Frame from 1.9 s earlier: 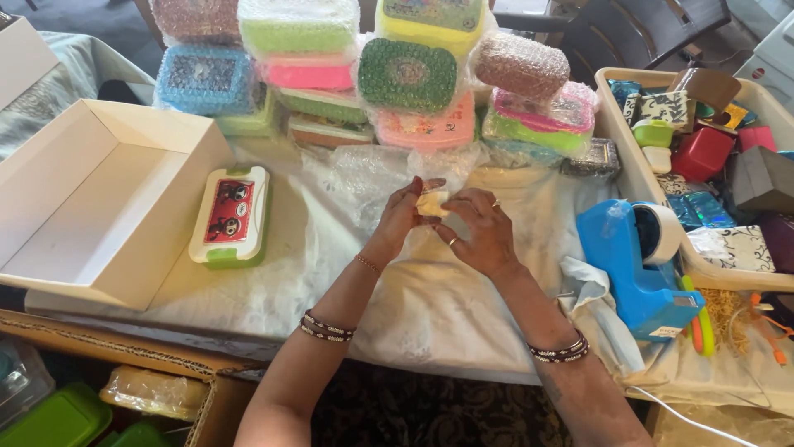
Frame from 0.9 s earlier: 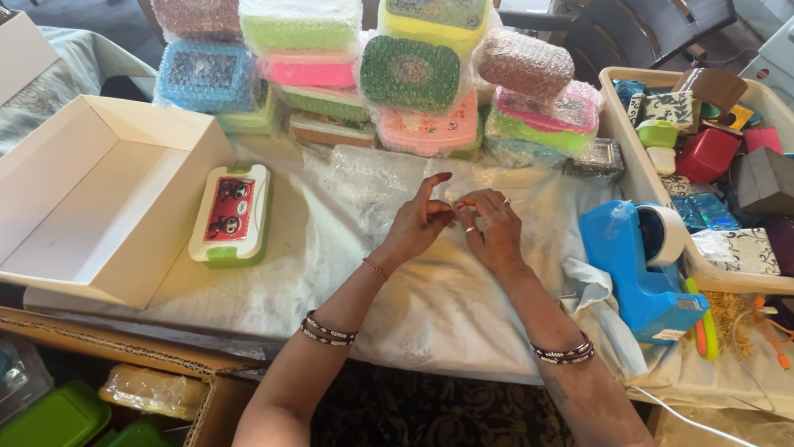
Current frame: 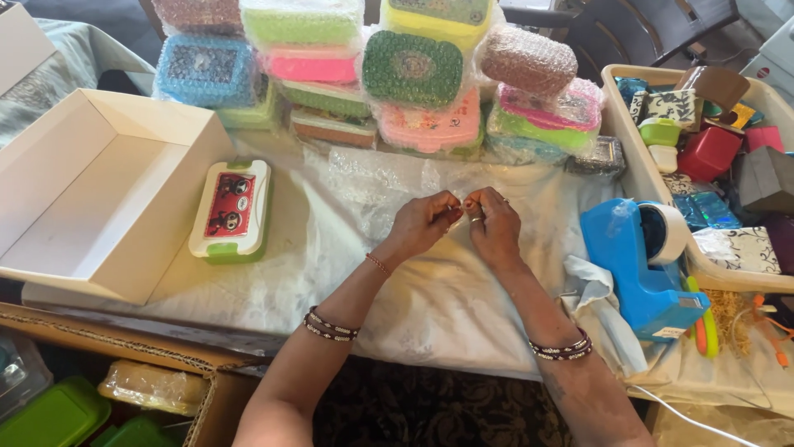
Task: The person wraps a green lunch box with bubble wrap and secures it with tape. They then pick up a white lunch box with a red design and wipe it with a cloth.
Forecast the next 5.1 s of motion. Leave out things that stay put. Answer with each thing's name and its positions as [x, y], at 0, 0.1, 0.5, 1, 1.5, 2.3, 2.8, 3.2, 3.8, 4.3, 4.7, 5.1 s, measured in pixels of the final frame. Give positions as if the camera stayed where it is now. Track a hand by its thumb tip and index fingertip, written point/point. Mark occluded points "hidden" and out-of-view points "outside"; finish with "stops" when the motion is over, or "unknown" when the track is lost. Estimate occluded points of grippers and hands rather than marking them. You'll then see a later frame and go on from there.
clear bubble wrap sheet: [403, 192] [404, 193] [416, 195] [406, 192] [418, 190] [428, 179] [429, 186] stops
left hand: [460, 212]/[455, 214] [460, 212]/[455, 215] [454, 224]/[458, 222] [442, 195]/[443, 196] [460, 223]/[437, 184] [418, 178]/[437, 183] [423, 187]/[423, 178] [448, 209]/[456, 199] [459, 213]/[447, 202] [452, 209]/[449, 205] [455, 216]/[454, 193] [457, 217]/[451, 205]
right hand: [469, 203]/[471, 203] [471, 202]/[471, 203] [523, 186]/[520, 187] [476, 203]/[482, 187] [466, 206]/[473, 192] [477, 194]/[469, 192] [480, 194]/[475, 198] [487, 193]/[480, 199] [471, 201]/[470, 204] [472, 196]/[467, 203] [470, 203]/[466, 207] [476, 194]/[467, 207]

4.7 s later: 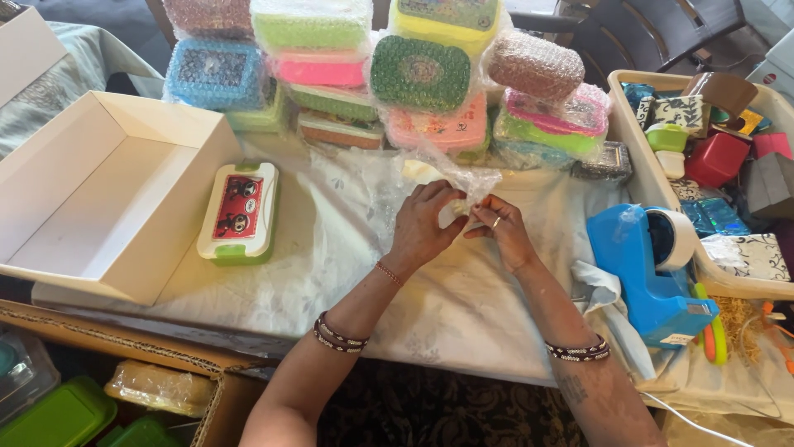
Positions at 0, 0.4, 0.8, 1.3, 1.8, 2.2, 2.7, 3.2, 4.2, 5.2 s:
clear bubble wrap sheet: [432, 186] [432, 189] [433, 187] [432, 186] [454, 198] [443, 184] [429, 190] [431, 212] stops
left hand: [463, 220]/[462, 197] [465, 221]/[460, 209] [468, 214]/[450, 210] [463, 211]/[448, 212] [438, 188]/[406, 164] [416, 176]/[411, 175] [460, 219]/[458, 206] [483, 267]/[483, 245] [474, 274]/[477, 244] [470, 249]/[470, 234]
right hand: [478, 207]/[474, 211] [484, 198]/[475, 211] [483, 200]/[470, 213] [479, 204]/[464, 213] [518, 183]/[506, 190] [519, 209]/[519, 189] [502, 190]/[488, 190] [499, 194]/[507, 176] [482, 221]/[481, 207] [481, 206]/[466, 217]

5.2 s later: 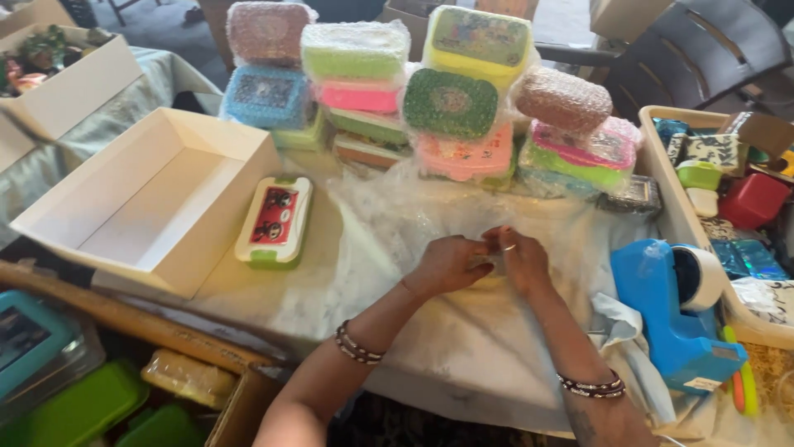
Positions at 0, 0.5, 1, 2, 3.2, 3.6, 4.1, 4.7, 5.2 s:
clear bubble wrap sheet: [459, 230] [447, 245] [455, 246] [466, 281] [437, 297] [448, 298] [457, 299] stops
left hand: [490, 269]/[491, 255] [547, 315]/[542, 301] [427, 224]/[419, 195] [500, 337]/[493, 322] [424, 245]/[408, 212] [424, 245]/[408, 212] [430, 238]/[417, 211] [474, 273]/[464, 238] [425, 252]/[414, 224]
right hand: [504, 228]/[488, 238] [505, 237]/[501, 223] [479, 281]/[485, 236] [476, 264]/[482, 239] [453, 268]/[463, 228] [437, 291]/[443, 255] [510, 280]/[520, 249] [515, 279]/[524, 250] [520, 276]/[521, 253]

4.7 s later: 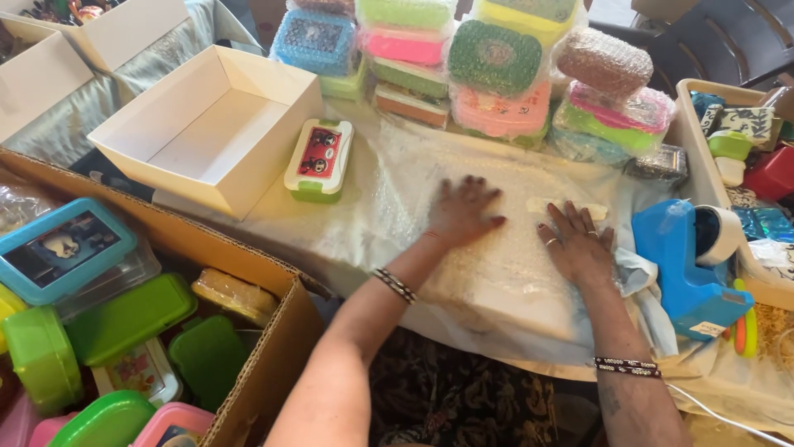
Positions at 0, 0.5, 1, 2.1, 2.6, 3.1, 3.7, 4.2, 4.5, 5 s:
clear bubble wrap sheet: [490, 238] [492, 235] [482, 221] stops
green two-compartment lunch box with cartoon lid: [41, 360] [41, 360] [41, 360] [41, 360] [41, 360] [41, 360] [41, 360] [41, 360] [48, 353] outside
plain green rounded lunch box: [109, 421] [109, 421] [109, 421] [109, 421] [109, 421] [132, 415] [24, 322] outside outside outside
left hand: [504, 220]/[497, 189] [458, 199]/[449, 173] [458, 200]/[446, 178] [380, 208]/[371, 194] [97, 406]/[74, 389] [172, 392]/[179, 339] [13, 294]/outside outside [73, 306]/outside outside
right hand: [543, 231]/[553, 205] [548, 228]/[550, 208] [548, 222]/[553, 206] [547, 217]/[551, 200] stops

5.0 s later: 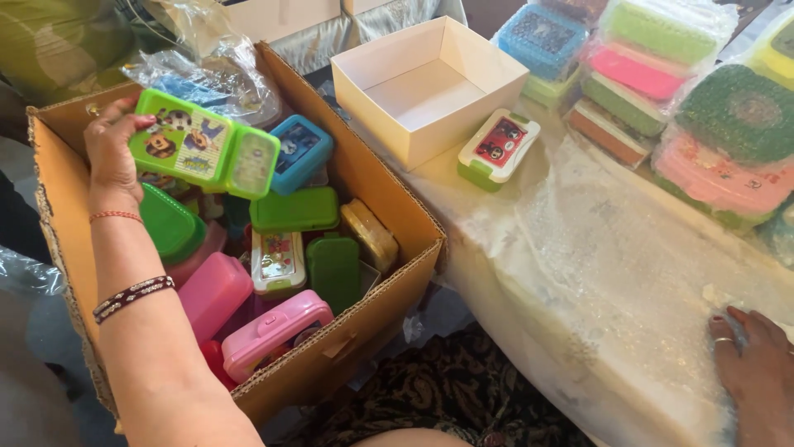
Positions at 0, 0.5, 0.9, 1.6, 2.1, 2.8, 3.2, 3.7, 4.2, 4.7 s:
green two-compartment lunch box with cartoon lid: [205, 144] [387, 118] [658, 217] [700, 322] [700, 322] [722, 313] [709, 328] [703, 304] [674, 307] [684, 305]
left hand: [149, 118]/[151, 97] [336, 71]/[345, 44] [619, 156]/[620, 145] unknown
right hand: [722, 325]/[738, 322] [713, 329]/[728, 320] [771, 335]/[761, 326] outside/[785, 340] outside/[791, 352] outside outside [789, 340]/outside [767, 338]/[777, 324] [711, 343]/[751, 315]

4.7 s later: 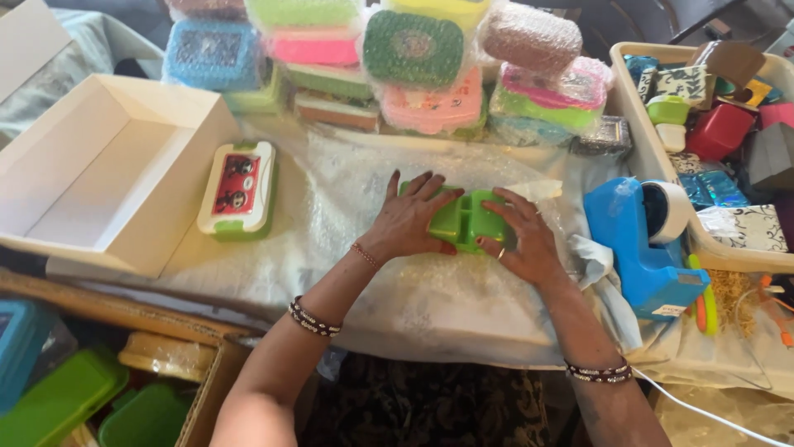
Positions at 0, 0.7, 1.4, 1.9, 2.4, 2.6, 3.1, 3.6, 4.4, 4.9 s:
clear bubble wrap sheet: [437, 230] [437, 230] [430, 218] [432, 210] [437, 199] [439, 199] [436, 206] [436, 212] [437, 222] [439, 220]
left hand: [451, 256]/[461, 193] [462, 243]/[457, 236] [462, 220]/[444, 218] [450, 205]/[449, 203] [439, 172]/[432, 146] [443, 174]/[434, 158] [451, 189]/[460, 186] [460, 217]/[456, 202] [459, 208]/[454, 200] [405, 197]/[419, 176]
right hand: [480, 242]/[489, 203] [481, 240]/[483, 207] [491, 225]/[494, 198] [458, 224]/[464, 195] [462, 219]/[468, 193] [463, 221]/[470, 192] [465, 221]/[474, 194] [472, 211]/[482, 193] [484, 218]/[478, 212] [464, 233]/[472, 211]

